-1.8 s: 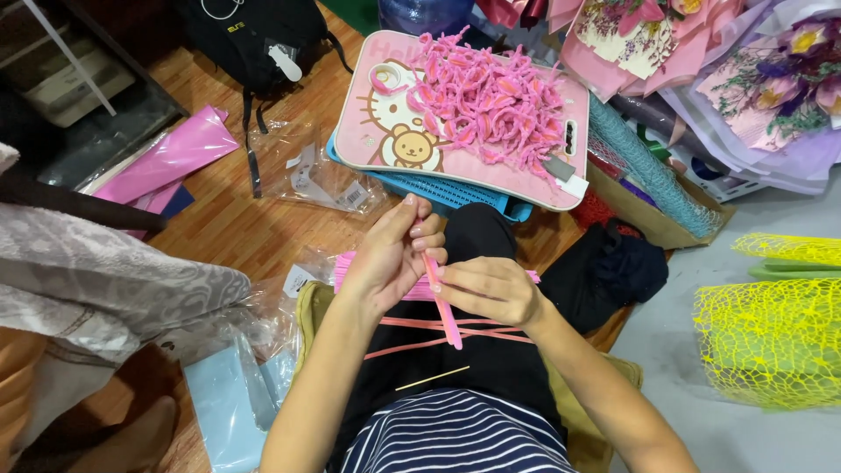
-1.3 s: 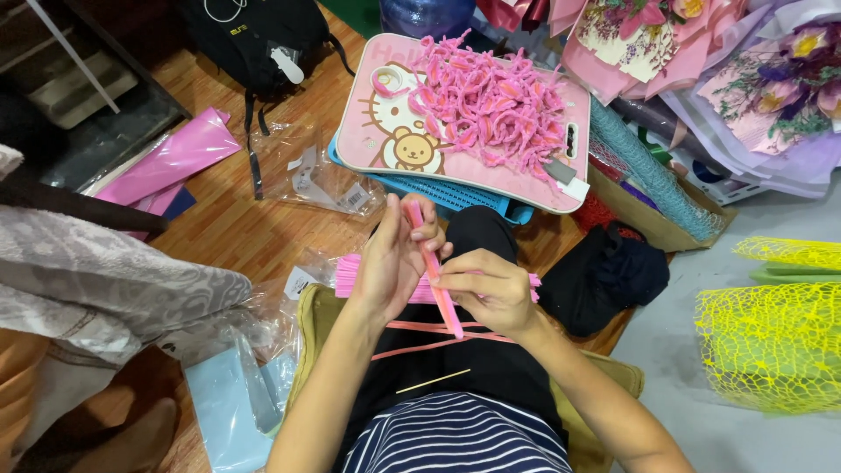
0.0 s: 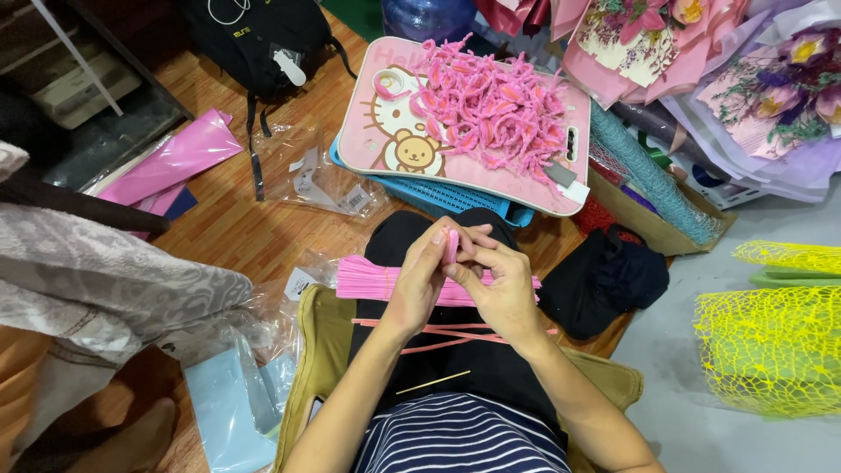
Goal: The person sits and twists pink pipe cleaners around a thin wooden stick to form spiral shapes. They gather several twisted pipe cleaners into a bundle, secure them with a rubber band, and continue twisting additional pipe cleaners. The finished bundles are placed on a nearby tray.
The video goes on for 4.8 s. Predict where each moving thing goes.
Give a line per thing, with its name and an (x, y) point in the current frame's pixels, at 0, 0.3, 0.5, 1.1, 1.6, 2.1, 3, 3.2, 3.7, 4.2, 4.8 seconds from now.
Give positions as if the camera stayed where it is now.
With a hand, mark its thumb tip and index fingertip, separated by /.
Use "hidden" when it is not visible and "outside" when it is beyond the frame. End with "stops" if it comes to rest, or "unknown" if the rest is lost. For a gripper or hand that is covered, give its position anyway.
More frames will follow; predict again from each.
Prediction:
small bunch of pink and coral pipe cleaners: (451, 247) (454, 241) (441, 237) (438, 240) (437, 242) (439, 246) (453, 228) (453, 229) (442, 227) (424, 237) (429, 244)
left hand: (442, 231)/(472, 254) (453, 241)/(479, 258) (437, 236)/(467, 254) (435, 241)/(463, 250) (433, 244)/(468, 249) (428, 244)/(462, 249) (447, 224)/(460, 243) (450, 227)/(462, 244) (441, 221)/(453, 246) (425, 228)/(440, 256) (424, 238)/(439, 268)
right hand: (438, 263)/(445, 262) (442, 263)/(446, 265) (447, 259)/(445, 261) (451, 257)/(447, 257) (450, 261)/(447, 255) (448, 264)/(446, 251) (448, 252)/(445, 242) (455, 250)/(443, 250) (459, 251)/(447, 244) (454, 240)/(439, 261) (448, 245)/(444, 267)

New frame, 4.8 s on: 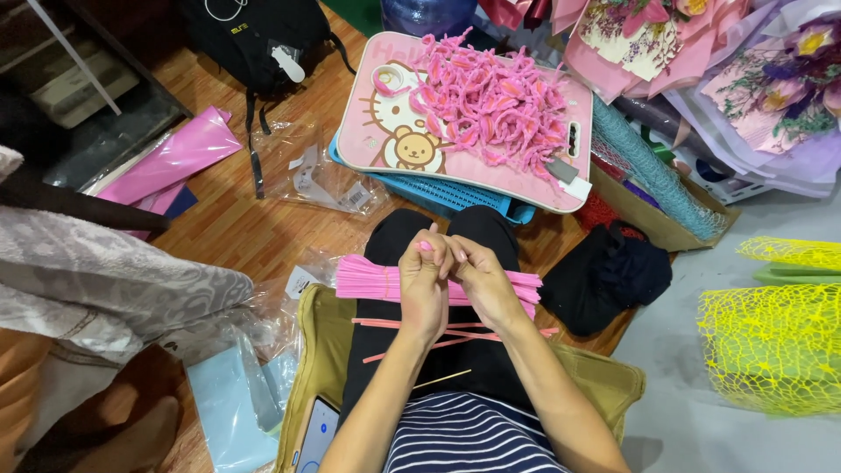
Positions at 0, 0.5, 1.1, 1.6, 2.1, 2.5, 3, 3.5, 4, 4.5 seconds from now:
small bunch of pink and coral pipe cleaners: (426, 246) (422, 246) (420, 241) (433, 232) (439, 234) (442, 239) (442, 239) (438, 234) (438, 233) (399, 232)
left hand: (421, 240)/(436, 270) (398, 233)/(417, 250) (393, 230)/(411, 236) (438, 233)/(445, 219) (450, 240)/(442, 240) (453, 246)/(447, 243) (454, 239)/(449, 246) (444, 232)/(445, 238) (453, 232)/(453, 237) (402, 235)/(408, 225)
right hand: (446, 246)/(442, 268) (439, 261)/(430, 253) (428, 248)/(431, 247) (443, 247)/(445, 231) (448, 257)/(448, 245) (446, 255)/(448, 246) (450, 256)/(451, 246) (453, 250)/(455, 244) (459, 242)/(460, 238) (450, 267)/(449, 260)

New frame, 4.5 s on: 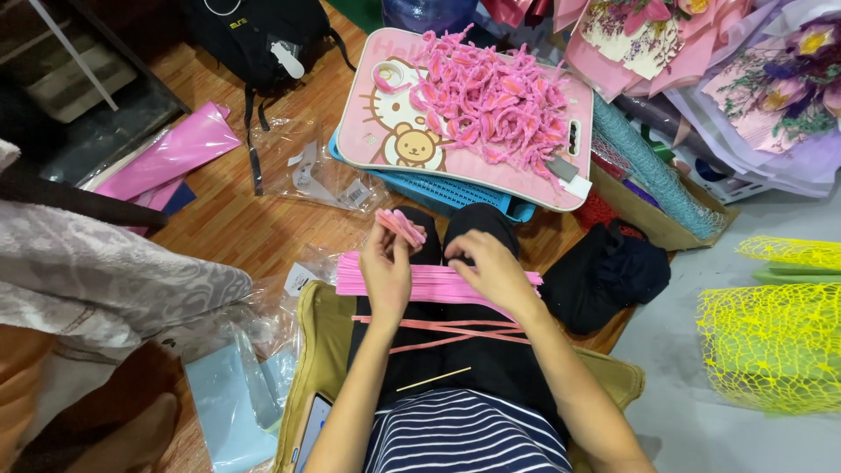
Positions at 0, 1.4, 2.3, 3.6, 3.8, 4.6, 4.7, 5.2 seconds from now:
small bunch of pink and coral pipe cleaners: (401, 229) (421, 241) (441, 242) (443, 253) (436, 256) (414, 229) (416, 221) (320, 204)
long pink pipe cleaner: hidden (506, 267) (524, 285) (451, 272) (442, 276) (433, 254) (434, 249) (378, 214)
left hand: (404, 231)/(410, 221) (415, 243)/(418, 242) (444, 250)/(442, 254) (442, 267)/(441, 267) (447, 256)/(453, 255) (415, 227)/(420, 214) (393, 222)/(425, 204) (333, 203)/(348, 192)
right hand: (451, 264)/(450, 257) (461, 277)/(461, 272) (542, 277)/(539, 277) (475, 253)/(468, 265) (467, 251)/(460, 267) (440, 251)/(445, 243) (440, 246)/(445, 239) (486, 231)/(467, 216)

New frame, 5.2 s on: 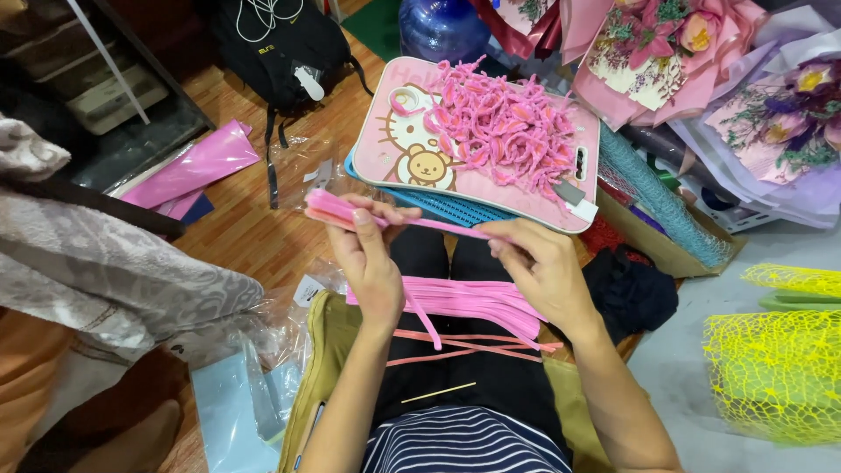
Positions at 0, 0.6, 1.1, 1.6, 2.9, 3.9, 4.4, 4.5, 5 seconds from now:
small bunch of pink and coral pipe cleaners: (342, 212) (276, 248) (278, 278) (268, 210) (352, 196) (413, 221) (409, 232) (406, 233) (399, 240)
long pink pipe cleaner: (394, 223) (360, 225) (353, 232) (352, 228) (423, 257) (475, 292) (478, 292) (480, 293) (486, 297)
left hand: (354, 211)/(367, 202) (297, 232)/(301, 212) (299, 260)/(299, 237) (289, 211)/(304, 197) (378, 206)/(386, 198) (429, 236)/(441, 232) (435, 240)/(444, 232) (433, 241)/(438, 232) (426, 243)/(430, 234)
right hand: (495, 243)/(477, 228) (433, 282)/(433, 276) (417, 283)/(413, 280) (421, 287)/(417, 283) (477, 300)/(482, 317) (451, 266)/(438, 261) (444, 273)/(451, 276) (450, 269)/(451, 272) (443, 270)/(441, 271)

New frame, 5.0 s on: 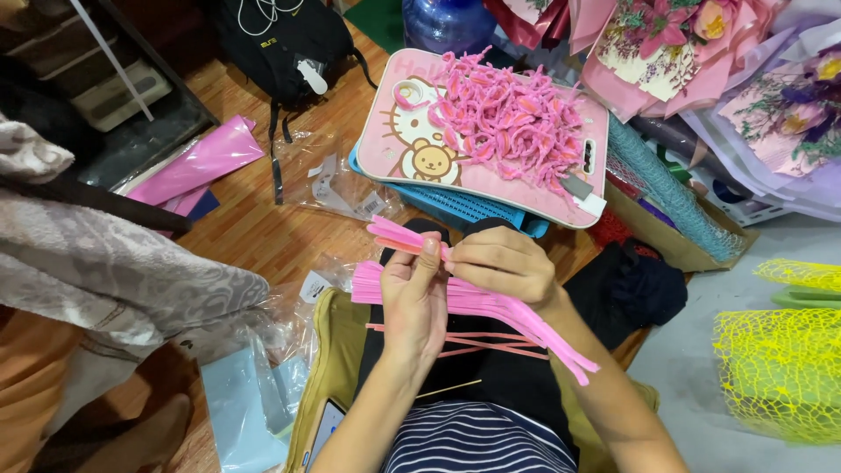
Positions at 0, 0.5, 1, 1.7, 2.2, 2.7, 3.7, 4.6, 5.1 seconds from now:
small bunch of pink and coral pipe cleaners: (403, 239) (419, 303) (399, 242) (391, 230) (394, 237) (439, 220) (450, 224) (419, 235) (469, 253)
long pink pipe cleaner: (493, 297) (495, 249) (488, 252) (436, 252) (452, 246) (454, 263) (425, 261) (400, 250) (452, 272)
left hand: (431, 241)/(436, 232) (455, 272)/(458, 281) (436, 246)/(425, 241) (424, 231)/(420, 237) (432, 238)/(428, 233) (455, 242)/(456, 231) (452, 259)/(439, 241) (413, 242)/(429, 242) (475, 274)/(461, 293)
right hand: (449, 271)/(447, 271) (456, 261)/(460, 260) (436, 267)/(455, 228) (442, 280)/(432, 261) (440, 248)/(441, 252) (471, 241)/(463, 229) (480, 224)/(484, 204) (471, 246)/(477, 239) (449, 242)/(451, 236)

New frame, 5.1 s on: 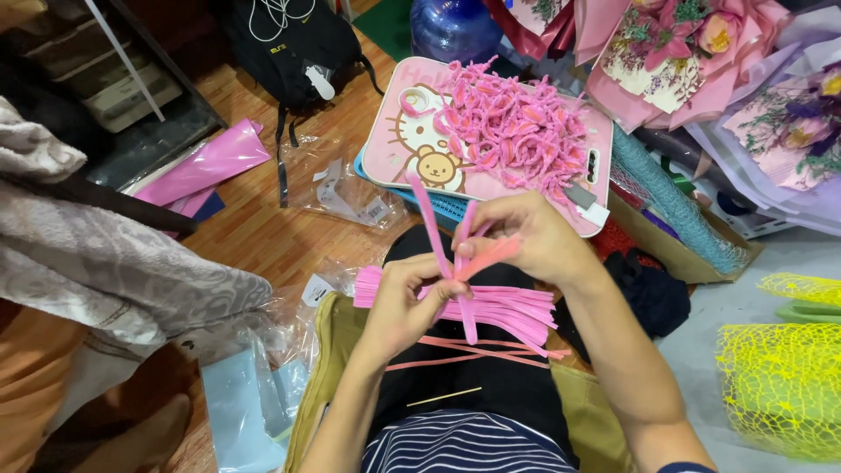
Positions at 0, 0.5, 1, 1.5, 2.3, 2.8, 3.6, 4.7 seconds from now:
small bunch of pink and coral pipe cleaners: (470, 260) (442, 240) (424, 239) (439, 252) (371, 224) (392, 261) (437, 298) (455, 273)
long pink pipe cleaner: (453, 279) (437, 264) (407, 257) (425, 269) (355, 242) (369, 247) (425, 282) (449, 270)
thin wooden stick: (444, 397) (444, 397) (444, 397) (444, 397) (444, 397) (437, 399) (522, 204) (517, 179)
left hand: (476, 281)/(462, 300) (467, 265)/(464, 273) (429, 254)/(431, 250) (446, 269)/(446, 261) (379, 242)/(375, 231) (369, 252)/(375, 264) (419, 285)/(417, 303) (438, 269)/(438, 274)
right hand: (451, 249)/(454, 243) (491, 220)/(480, 197) (482, 236)/(492, 233) (440, 240)/(440, 228) (473, 253)/(464, 262) (453, 395)/(458, 401) (525, 219)/(521, 202) (534, 191)/(530, 189)

